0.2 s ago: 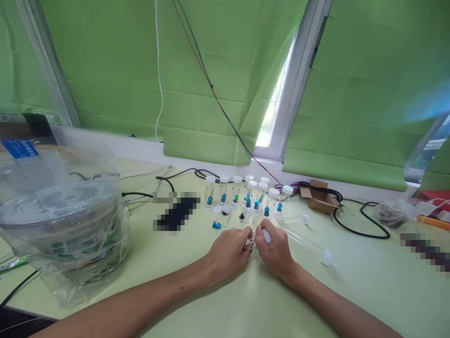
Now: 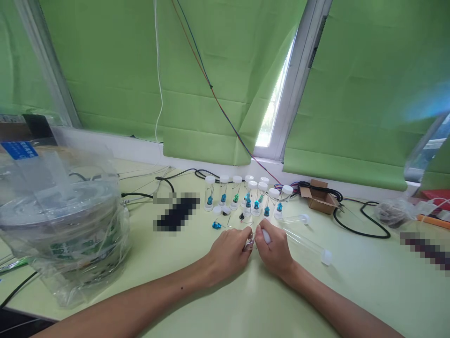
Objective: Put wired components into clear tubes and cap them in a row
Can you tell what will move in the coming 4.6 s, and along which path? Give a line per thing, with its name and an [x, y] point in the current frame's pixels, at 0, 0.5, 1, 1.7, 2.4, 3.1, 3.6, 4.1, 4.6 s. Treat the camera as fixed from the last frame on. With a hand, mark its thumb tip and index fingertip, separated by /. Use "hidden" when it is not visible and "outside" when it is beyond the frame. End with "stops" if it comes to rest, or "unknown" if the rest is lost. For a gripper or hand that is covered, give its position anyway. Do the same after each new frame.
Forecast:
clear tube with white cap and black component: [255, 239] [255, 239] [262, 230] [263, 225] [265, 224] [315, 199] [302, 202] [295, 209] [293, 208]
left hand: [246, 243]/[247, 246] [247, 243]/[250, 244] [259, 246]/[260, 235] [262, 244]/[262, 233] [264, 243]/[270, 234] [257, 238]/[260, 230] [255, 240]/[260, 237] [256, 244]/[261, 245] [256, 254]/[262, 257]
right hand: [260, 228]/[262, 240] [259, 228]/[261, 239] [266, 217]/[268, 217] [265, 216]/[267, 207] [260, 223]/[270, 203] [306, 193]/[329, 185] [296, 198]/[305, 190] [291, 203]/[296, 193] [292, 197]/[301, 189]

